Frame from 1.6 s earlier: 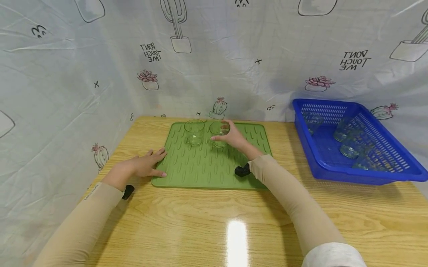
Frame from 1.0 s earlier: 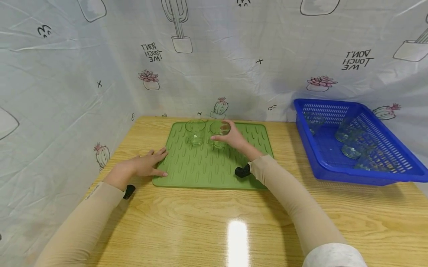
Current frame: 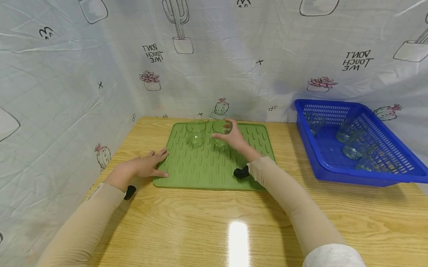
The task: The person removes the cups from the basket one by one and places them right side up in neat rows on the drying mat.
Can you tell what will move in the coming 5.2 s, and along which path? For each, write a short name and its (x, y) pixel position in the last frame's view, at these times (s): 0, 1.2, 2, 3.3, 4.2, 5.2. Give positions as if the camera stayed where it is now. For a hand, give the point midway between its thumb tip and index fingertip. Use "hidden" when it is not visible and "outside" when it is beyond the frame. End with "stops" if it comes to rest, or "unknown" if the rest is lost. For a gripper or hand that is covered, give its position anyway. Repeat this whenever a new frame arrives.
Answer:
right hand: (217, 126) (221, 127) (239, 124) (293, 93) (323, 96) (325, 111)

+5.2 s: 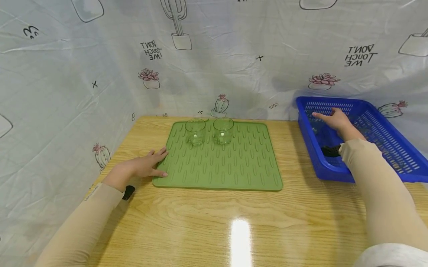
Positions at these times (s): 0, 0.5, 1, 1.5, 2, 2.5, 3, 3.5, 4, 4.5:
clear drinking glass: (316, 122) (316, 122) (316, 122) (317, 120) (317, 116) (321, 112) (324, 107) (319, 105) (306, 102) (288, 108)
right hand: (327, 109) (320, 116) (319, 117) (321, 114) (323, 108) (328, 101) (330, 96) (325, 94) (313, 91) (291, 97)

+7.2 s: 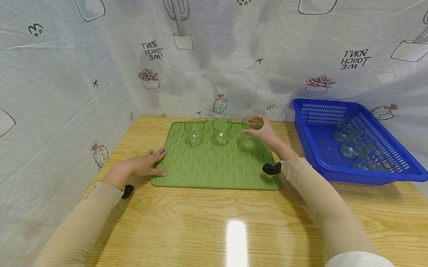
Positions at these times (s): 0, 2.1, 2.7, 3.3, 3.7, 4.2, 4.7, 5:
right hand: (246, 124) (247, 125) (247, 124) (250, 125) (256, 125) (263, 125) (263, 132) (264, 137)

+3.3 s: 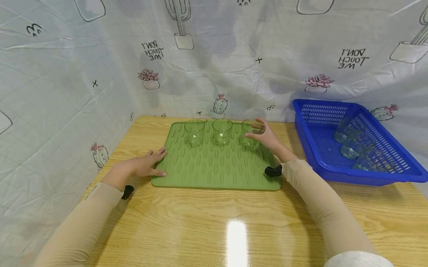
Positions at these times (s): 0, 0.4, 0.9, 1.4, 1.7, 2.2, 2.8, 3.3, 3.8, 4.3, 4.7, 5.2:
right hand: (250, 125) (256, 126) (264, 126) (264, 133) (265, 138) (277, 148) (311, 153) (339, 148) (360, 148) (372, 149) (377, 153) (376, 159)

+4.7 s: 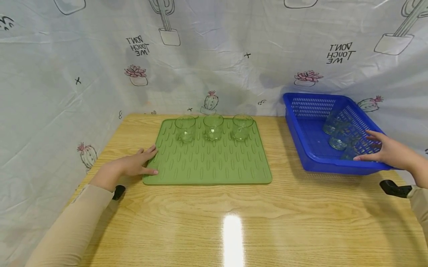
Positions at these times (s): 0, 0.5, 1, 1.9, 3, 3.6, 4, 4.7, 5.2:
clear drinking glass: (356, 150) (356, 150) (354, 151) (346, 146) (335, 130) (329, 126) (318, 128) (297, 124) (276, 125)
right hand: (363, 144) (362, 150) (356, 151) (346, 143) (338, 125) (327, 122) (313, 123) (291, 120) (270, 119)

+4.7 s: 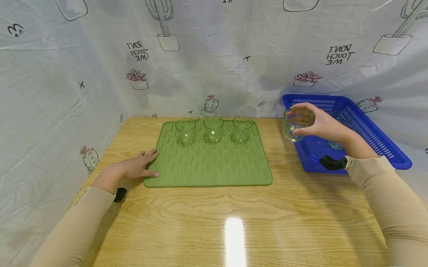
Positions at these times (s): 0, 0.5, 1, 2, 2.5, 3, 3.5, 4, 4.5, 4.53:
clear drinking glass: (296, 125) (276, 125) (254, 129) (216, 150) (204, 152) (193, 156) (183, 161) stops
right hand: (290, 121) (270, 120) (248, 125) (209, 147) (196, 149) (185, 153) (175, 159) (172, 158) stops

